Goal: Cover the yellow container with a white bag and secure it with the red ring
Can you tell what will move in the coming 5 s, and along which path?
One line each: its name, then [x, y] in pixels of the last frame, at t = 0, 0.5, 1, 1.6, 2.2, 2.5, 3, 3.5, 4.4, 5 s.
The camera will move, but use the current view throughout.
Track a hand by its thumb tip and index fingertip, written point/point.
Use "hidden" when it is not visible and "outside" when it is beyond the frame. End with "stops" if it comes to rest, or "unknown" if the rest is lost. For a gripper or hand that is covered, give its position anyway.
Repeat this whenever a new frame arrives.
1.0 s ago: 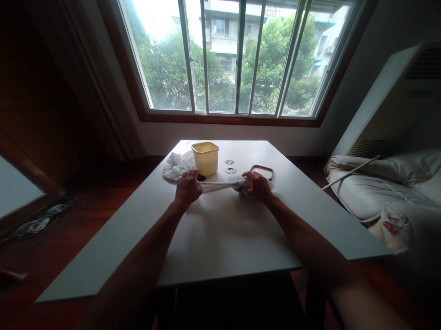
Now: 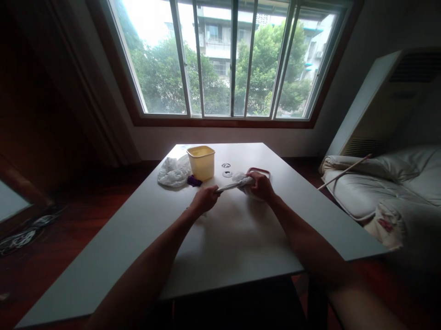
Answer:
filled white plastic bag: [238, 182] [241, 180] [231, 193] [232, 195] [242, 193] [240, 195] [234, 196] [234, 201] stops
left hand: [220, 193]/[219, 197] [223, 189]/[226, 191] [225, 192]/[225, 188] [231, 197]/[232, 190] [233, 199]/[235, 183] [238, 203]/[236, 184] [233, 201]/[230, 182] [224, 198]/[230, 193] [228, 200]/[229, 190] [225, 198]/[232, 197]
right hand: [250, 186]/[245, 177] [251, 179]/[249, 174] [244, 187]/[243, 178] [231, 200]/[231, 197] [243, 188]/[240, 185] [238, 192]/[234, 188] [234, 197]/[227, 189] [236, 196]/[227, 188] [236, 196]/[231, 197] [235, 197]/[228, 192]

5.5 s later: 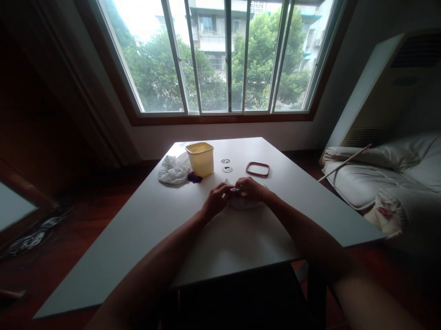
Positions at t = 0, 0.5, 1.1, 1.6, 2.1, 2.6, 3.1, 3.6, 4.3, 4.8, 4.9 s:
filled white plastic bag: [240, 199] [256, 180] [282, 160] [278, 167] [284, 166] stops
purple cloth: [194, 178] [194, 178] [194, 178] [194, 178] [194, 179] [203, 180] [230, 190] [228, 190] [230, 189] [225, 188] [225, 189]
left hand: [231, 192]/[235, 190] [231, 195]/[233, 188] [231, 199]/[232, 197] [231, 202]/[232, 198] [208, 186]/[205, 181] [212, 190]/[212, 187] [226, 194]/[229, 193] [224, 193]/[227, 188] [226, 187]/[222, 194] [217, 180]/[221, 186] [216, 180]/[221, 187]
right hand: [240, 193]/[236, 193] [254, 168]/[253, 167] [278, 147]/[280, 146] [268, 157]/[270, 153] [244, 179]/[244, 178] [237, 189]/[234, 185] [239, 192]/[234, 193] [236, 194]/[230, 196] [242, 180]/[238, 181] [240, 187]/[236, 189] [240, 189]/[237, 191]

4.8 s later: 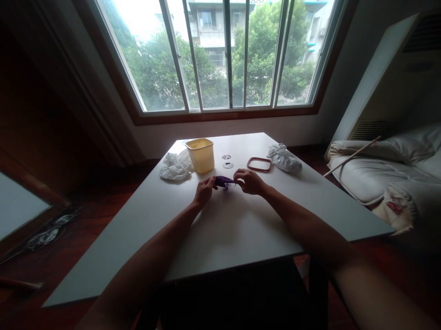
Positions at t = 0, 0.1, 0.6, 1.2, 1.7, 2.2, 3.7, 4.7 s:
purple cloth: [223, 182] [223, 183] [239, 184] [237, 191] [233, 184] [235, 189] [236, 186] [241, 182]
left hand: [215, 175]/[220, 181] [214, 175]/[219, 182] [232, 191]/[228, 178] [229, 182]/[229, 186] [231, 187]/[230, 186] [222, 179]/[225, 186] [205, 158]/[182, 148] unknown
right hand: [239, 182]/[235, 184] [239, 183]/[235, 186] [238, 170]/[236, 168] [238, 169]/[236, 168] [230, 180]/[231, 172] [237, 180]/[234, 172] [239, 181]/[238, 177] [244, 176]/[242, 172]

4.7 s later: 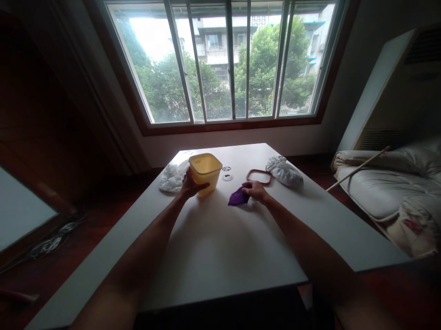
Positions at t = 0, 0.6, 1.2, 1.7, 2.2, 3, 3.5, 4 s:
purple cloth: [238, 197] [260, 170] [228, 204] hidden hidden [225, 212] hidden hidden
yellow plastic container: hidden [218, 190] [219, 197] [227, 203] [229, 203] [224, 196] [227, 202] [231, 204]
right hand: [242, 190]/[241, 186] [260, 172]/[261, 170] [228, 206]/[226, 209] unknown

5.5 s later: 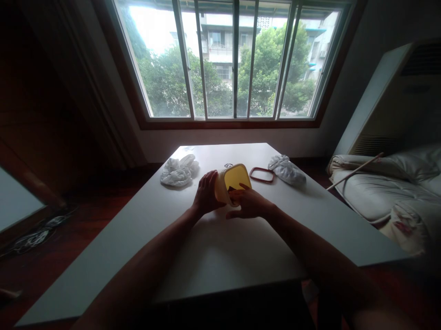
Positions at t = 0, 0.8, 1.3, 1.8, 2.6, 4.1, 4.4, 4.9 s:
yellow plastic container: [231, 185] [230, 183] [228, 181] [230, 181] [236, 188] [241, 190] [242, 191] [230, 181]
left hand: [226, 200]/[217, 173] [226, 200]/[214, 172] [224, 199]/[211, 171] [226, 196]/[212, 171] [227, 194]/[227, 177] [234, 201]/[233, 181] [235, 202]/[234, 184] [223, 190]/[221, 175]
right hand: [226, 220]/[229, 206] [224, 226]/[229, 210] [227, 219]/[228, 204] [222, 217]/[226, 206] [222, 204]/[225, 201] [231, 192]/[224, 191] [230, 198]/[225, 198] [233, 195]/[224, 195]

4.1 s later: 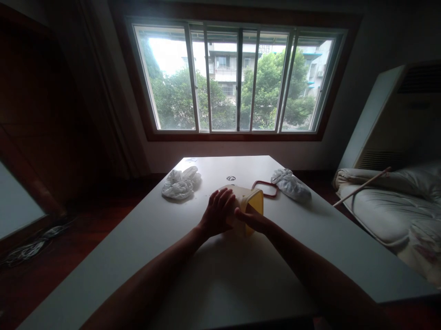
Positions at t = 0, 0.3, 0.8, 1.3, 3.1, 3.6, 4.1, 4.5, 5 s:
purple cloth: hidden hidden [237, 205] [245, 205] [251, 194] [247, 192] [247, 195] [243, 201] [243, 210]
yellow plastic container: [244, 207] [245, 208] [233, 197] [238, 201] [236, 202] [235, 203] [233, 202] [227, 196] [228, 193]
left hand: [237, 218]/[236, 197] [237, 219]/[237, 200] [225, 206]/[223, 190] [232, 211]/[230, 192] [228, 212]/[228, 188] [229, 215]/[226, 189] [229, 214]/[225, 188] [224, 210]/[215, 183] [225, 209]/[212, 182]
right hand: [233, 210]/[226, 208] [233, 216]/[227, 215] [235, 214]/[226, 213] [238, 214]/[229, 213] [251, 188]/[250, 186] [247, 201]/[238, 200] [249, 206]/[239, 207] [251, 209]/[238, 209] [241, 211]/[231, 212]

